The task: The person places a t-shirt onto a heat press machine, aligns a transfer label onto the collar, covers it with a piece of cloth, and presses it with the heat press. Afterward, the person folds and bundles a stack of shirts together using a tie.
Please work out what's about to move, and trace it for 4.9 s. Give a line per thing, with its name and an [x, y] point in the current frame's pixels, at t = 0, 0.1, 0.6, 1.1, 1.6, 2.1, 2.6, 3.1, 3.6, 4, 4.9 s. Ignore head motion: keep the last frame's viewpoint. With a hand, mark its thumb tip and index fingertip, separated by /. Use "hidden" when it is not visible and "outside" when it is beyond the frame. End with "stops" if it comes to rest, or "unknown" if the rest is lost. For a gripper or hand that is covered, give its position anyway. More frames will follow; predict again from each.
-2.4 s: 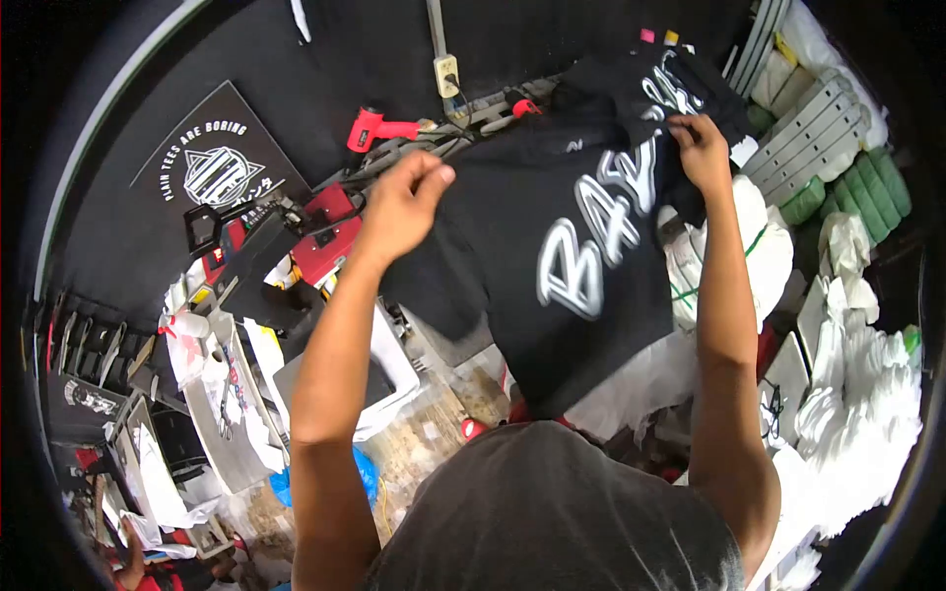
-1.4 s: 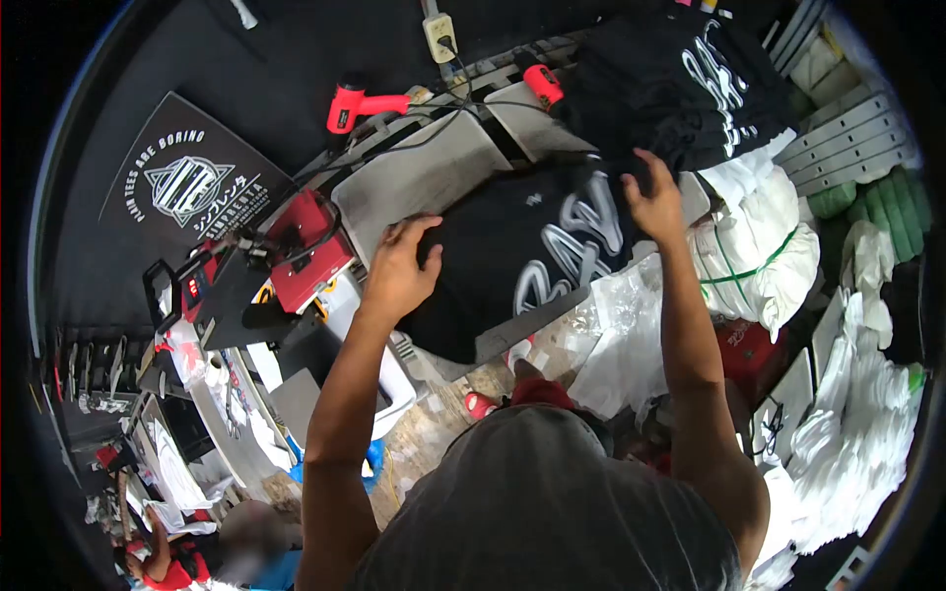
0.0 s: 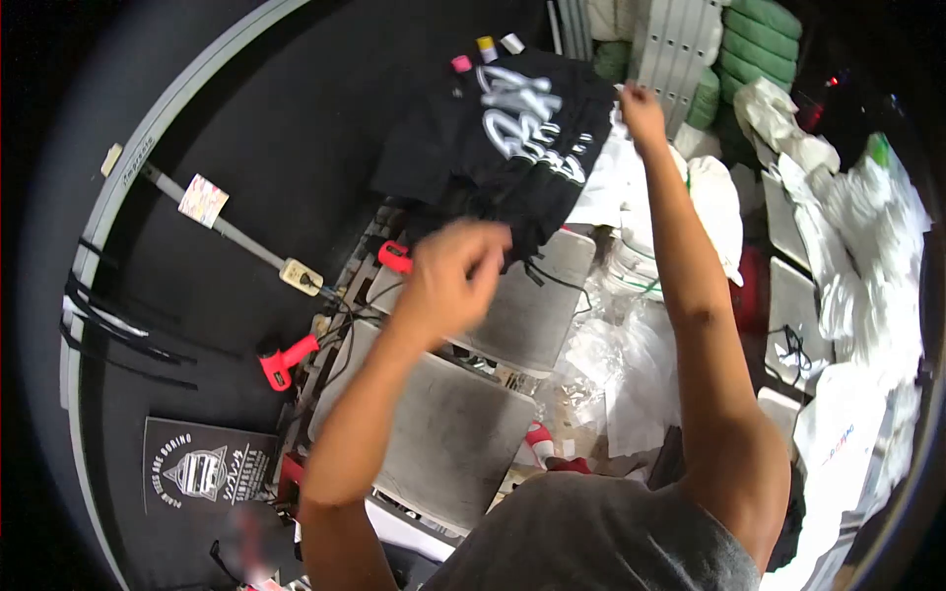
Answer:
black t-shirt with white lettering: [495, 136] [511, 152] [511, 152] [511, 152] [511, 152] [511, 152] hidden hidden hidden hidden hidden
stack of folded black printed shirts: [791, 514] [791, 514] [791, 514] [791, 514] [791, 514] [791, 514] [828, 528] [790, 540] [782, 547] [807, 513] [795, 517]
white fabric strip: hidden hidden [764, 532] [759, 519] [769, 550] [812, 304] [785, 305] stops
black fabric tie: hidden hidden hidden hidden hidden hidden hidden [768, 557] [744, 571] [771, 521] [765, 513]
left hand: [493, 254]/[500, 239] [523, 394]/[527, 384] [545, 531]/[550, 521] [603, 523]/[608, 516] [750, 555]/[773, 535] [840, 372]/[853, 362] [777, 458]/[765, 466] [800, 500]/[806, 499] [803, 496]/[795, 500] [818, 473]/[816, 472] [766, 508]/[768, 507]
right hand: [617, 88]/[625, 91] [643, 249]/[649, 252] [673, 529]/[671, 529] [755, 550]/[761, 548] [776, 577]/[778, 572] [751, 565]/[760, 562] [802, 520]/[798, 526] outside outside/[698, 590] [757, 539]/[754, 544] [756, 518]/[756, 519]

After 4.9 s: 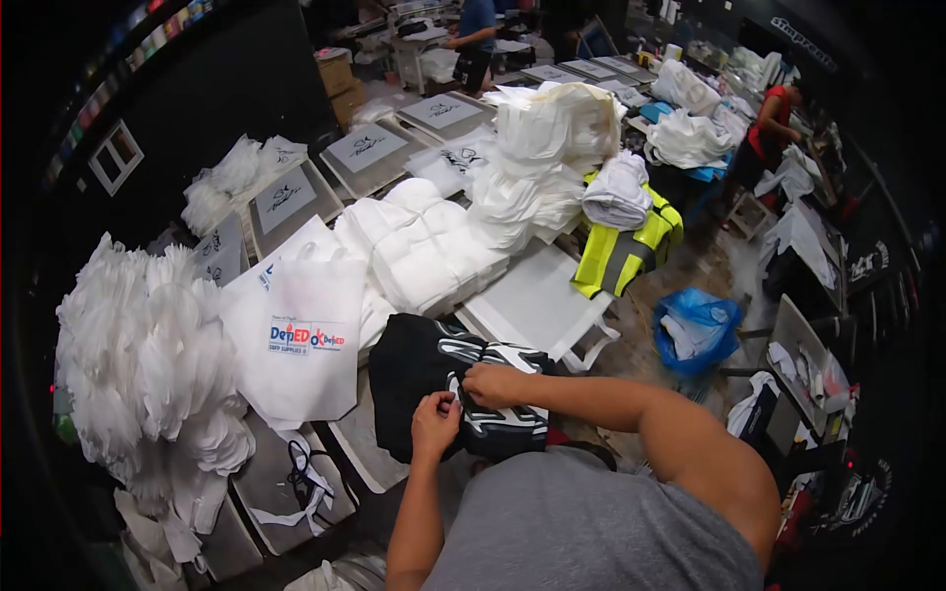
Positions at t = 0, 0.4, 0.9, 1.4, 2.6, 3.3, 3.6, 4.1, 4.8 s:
black fabric tie: [457, 390] [450, 397] [472, 390] [470, 390] [479, 385] [486, 341] [515, 293] [497, 244] [319, 445]
left hand: [455, 399]/[450, 394] [453, 398]/[447, 396] [473, 396]/[468, 384] [474, 396]/[470, 392] [470, 398]/[463, 393] [438, 484]/[439, 479] [437, 491]/[435, 481] [501, 348]/[501, 341] [297, 441]/[292, 416]
right hand: [472, 395]/[469, 389] [467, 397]/[461, 393] [477, 391]/[477, 384] [483, 395]/[481, 388] [486, 369]/[485, 370] [502, 332]/[501, 335] [545, 220]/[538, 229] [566, 96]/[527, 103] [477, 326]/[471, 308]

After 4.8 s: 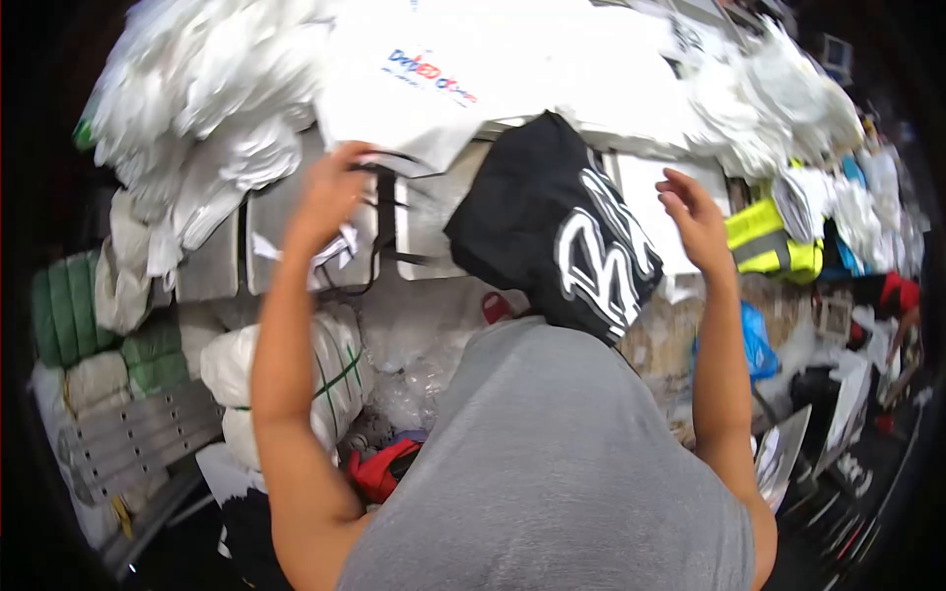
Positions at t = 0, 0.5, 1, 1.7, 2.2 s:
stack of folded black printed shirts: [551, 225] [570, 232] [509, 221] [526, 203] [544, 203]
black fabric tie: [384, 199] [287, 188] stops
left hand: [363, 183]/[375, 150] [528, 293]/[518, 280] [450, 246]/[406, 197] [480, 179]/[483, 135] [502, 157]/[518, 116]
right hand: [661, 196]/[663, 173] [670, 251]/[653, 239] [558, 163]/[571, 116] [600, 176]/[622, 145] [634, 196]/[629, 163]

